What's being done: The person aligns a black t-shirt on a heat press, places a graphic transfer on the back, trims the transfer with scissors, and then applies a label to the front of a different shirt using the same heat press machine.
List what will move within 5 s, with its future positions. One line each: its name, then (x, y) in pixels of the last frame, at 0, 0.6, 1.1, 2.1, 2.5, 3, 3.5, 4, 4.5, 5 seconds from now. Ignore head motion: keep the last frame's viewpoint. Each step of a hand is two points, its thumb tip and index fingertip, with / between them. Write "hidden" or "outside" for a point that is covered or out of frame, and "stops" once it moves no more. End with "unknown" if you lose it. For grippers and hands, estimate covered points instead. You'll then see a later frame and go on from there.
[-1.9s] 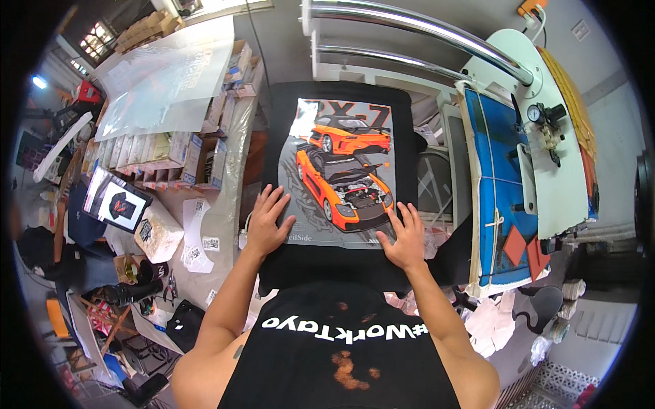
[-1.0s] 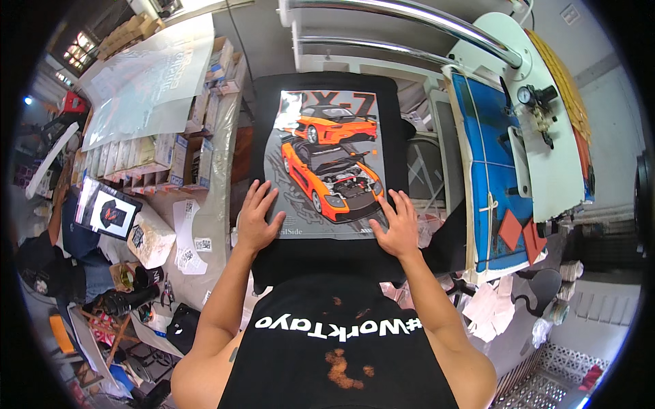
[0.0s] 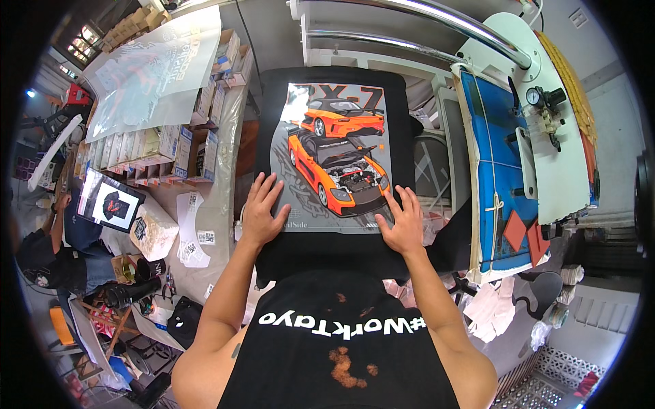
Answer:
left hand: (287, 208)/(282, 183) (286, 206)/(281, 182) (267, 160)/(263, 157) (215, 121)/(223, 115) (227, 121)/(231, 121) (282, 193)/(281, 173) (276, 172)/(273, 159) (233, 149)/(234, 136) (226, 164)/(231, 134) (263, 173)/(263, 160)
right hand: (380, 217)/(389, 193) (380, 215)/(389, 192) (407, 168)/(411, 168) (442, 120)/(437, 116) (432, 119)/(427, 118) (378, 197)/(383, 175) (397, 185)/(406, 170) (435, 207)/(431, 203) (436, 215)/(437, 203) (406, 215)/(413, 200)

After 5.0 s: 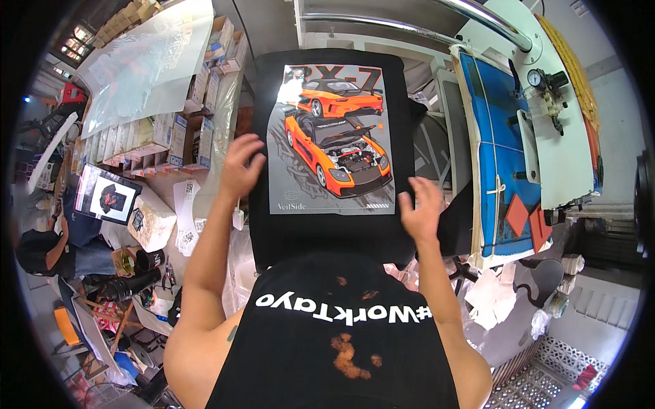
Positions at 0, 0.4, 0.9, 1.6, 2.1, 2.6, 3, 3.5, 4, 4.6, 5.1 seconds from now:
left hand: (259, 157)/(258, 145) (280, 176)/(279, 160) (281, 176)/(280, 160) (251, 127)/(251, 126) (227, 96)/(241, 93) (217, 98)/(224, 91) (218, 102)/(223, 100) (281, 171)/(274, 162) (280, 170)/(272, 160) (284, 168)/(276, 159) (283, 163)/(274, 154)

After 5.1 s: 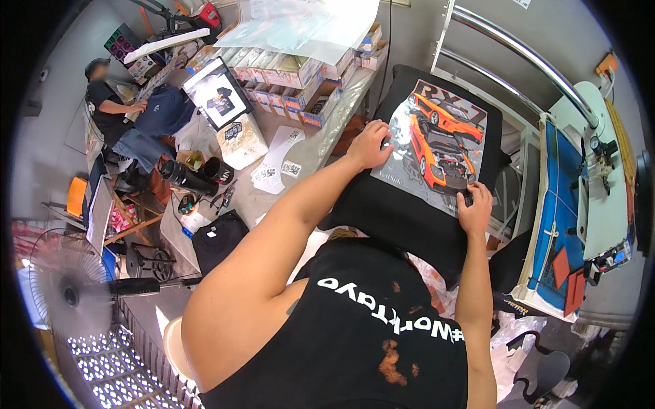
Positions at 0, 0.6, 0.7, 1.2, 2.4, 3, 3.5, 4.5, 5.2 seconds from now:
left hand: (392, 148)/(389, 137) (392, 146)/(388, 135) (393, 145)/(389, 134) (393, 145)/(389, 134) (388, 148)/(385, 136) (376, 104)/(383, 119) (356, 82)/(359, 82) (371, 146)/(372, 138) (384, 169)/(386, 157)
right hand: (461, 196)/(471, 188) (461, 194)/(471, 186) (462, 193)/(471, 186) (463, 192)/(472, 186) (458, 197)/(468, 188) (496, 172)/(487, 178) (523, 163)/(519, 159) (509, 207)/(511, 203) (457, 214)/(469, 207)

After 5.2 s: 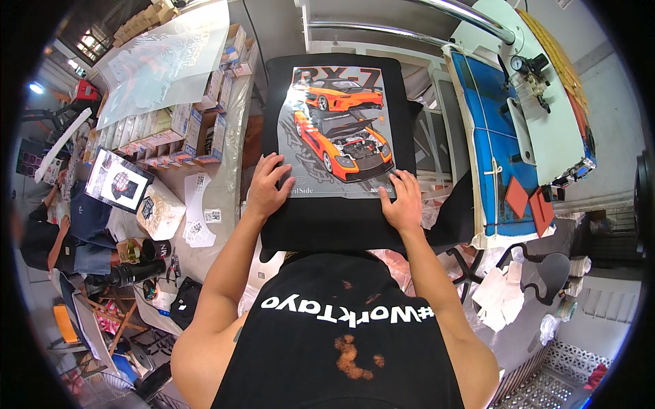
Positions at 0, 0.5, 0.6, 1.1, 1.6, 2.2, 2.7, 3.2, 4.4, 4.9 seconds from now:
blue and white heat press head: (515, 128) (515, 128) (515, 128) (512, 125) (449, 120) (351, 123) (342, 119) stops
black t-shirt with orange car print: (455, 217) (455, 217) (455, 217) (455, 217) (455, 217) (455, 217) (455, 217) (472, 196) (556, 125) (556, 152)
left hand: (291, 180)/(288, 168) (292, 178)/(289, 166) (291, 179)/(288, 167) (292, 177)/(289, 166) (289, 171)/(286, 159) (235, 233)/(234, 231) (357, 289)/(354, 282) (442, 208)/(431, 199) unknown
right hand: (383, 189)/(394, 176) (393, 186)/(402, 174) (438, 181)/(449, 172) (543, 179)/(548, 188) (465, 184)/(502, 170) (326, 181)/(371, 130) (427, 194)/(436, 171) (485, 148)/(488, 141) unknown

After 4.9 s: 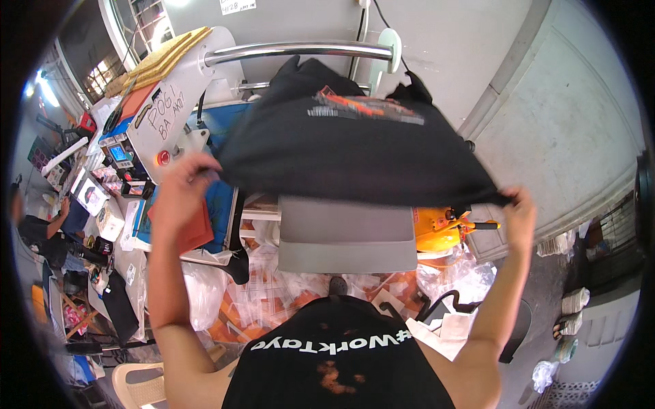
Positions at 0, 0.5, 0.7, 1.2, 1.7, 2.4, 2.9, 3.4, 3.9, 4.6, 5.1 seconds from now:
blue and white heat press head: (179, 153) (179, 153) (179, 153) (179, 153) (179, 153) (179, 153) (179, 153) (179, 153) (179, 162) (179, 165) (228, 165)
black t-shirt with orange car print: (353, 138) (344, 195) (344, 200) (346, 191) (345, 194) (346, 199) (340, 203) (341, 203) (345, 218) stops
left hand: (208, 178)/(212, 169) (250, 272)/(254, 267) (248, 280)/(255, 274) (343, 159)/(343, 143) (330, 131)/(337, 120) (275, 242)/(283, 248) (267, 256)/(265, 246) (284, 257)/(277, 252) (156, 177)/(141, 176) (158, 192)/(141, 182) (261, 212)/(237, 183)
right hand: (508, 203)/(504, 192) (436, 279)/(435, 271) (433, 287)/(431, 279) (367, 166)/(374, 153) (360, 129)/(363, 123) (424, 242)/(418, 251) (378, 234)/(388, 220) (401, 250)/(418, 237) (386, 348)/(388, 352) (381, 332)/(379, 333) (415, 216)/(424, 199)

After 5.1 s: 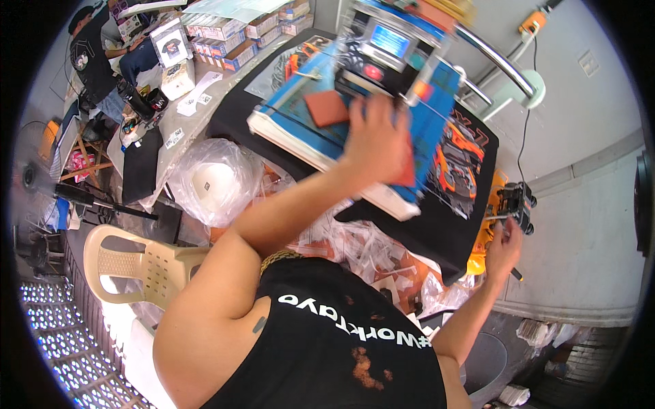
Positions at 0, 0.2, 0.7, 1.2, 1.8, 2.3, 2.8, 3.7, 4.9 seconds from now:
orange car graphic transfer sheet: (290, 70) (290, 70) (290, 70) (290, 70) (292, 71) (137, 278) (116, 400) (150, 389) hidden
black t-shirt: (266, 100) (266, 100) (266, 100) (302, 89) (273, 92) (59, 281) (126, 399) (158, 380) hidden
blue and white heat press head: (374, 87) (422, 102) (477, 138) (470, 150) (458, 148) stops
folded black t-shirt: (141, 166) (141, 166) (141, 166) (141, 166) (141, 166) (141, 166) (141, 166) (141, 166) (205, 207)
left hand: (401, 144)/(402, 107) (347, 141)/(355, 120) (214, 119)/(213, 115) (222, 119)/(230, 128) (193, 83)/(198, 89) (79, 347)/(71, 333) outside (162, 314)/(153, 311) (137, 210)/(135, 194)
right hand: (500, 225)/(511, 216) (442, 111)/(491, 107) (525, 166)/(538, 184) (530, 174)/(544, 188) (362, 158)/(360, 158) (79, 61)/(87, 64) (98, 326)/(98, 324) (287, 231)/(294, 225) (171, 181)/(169, 172)

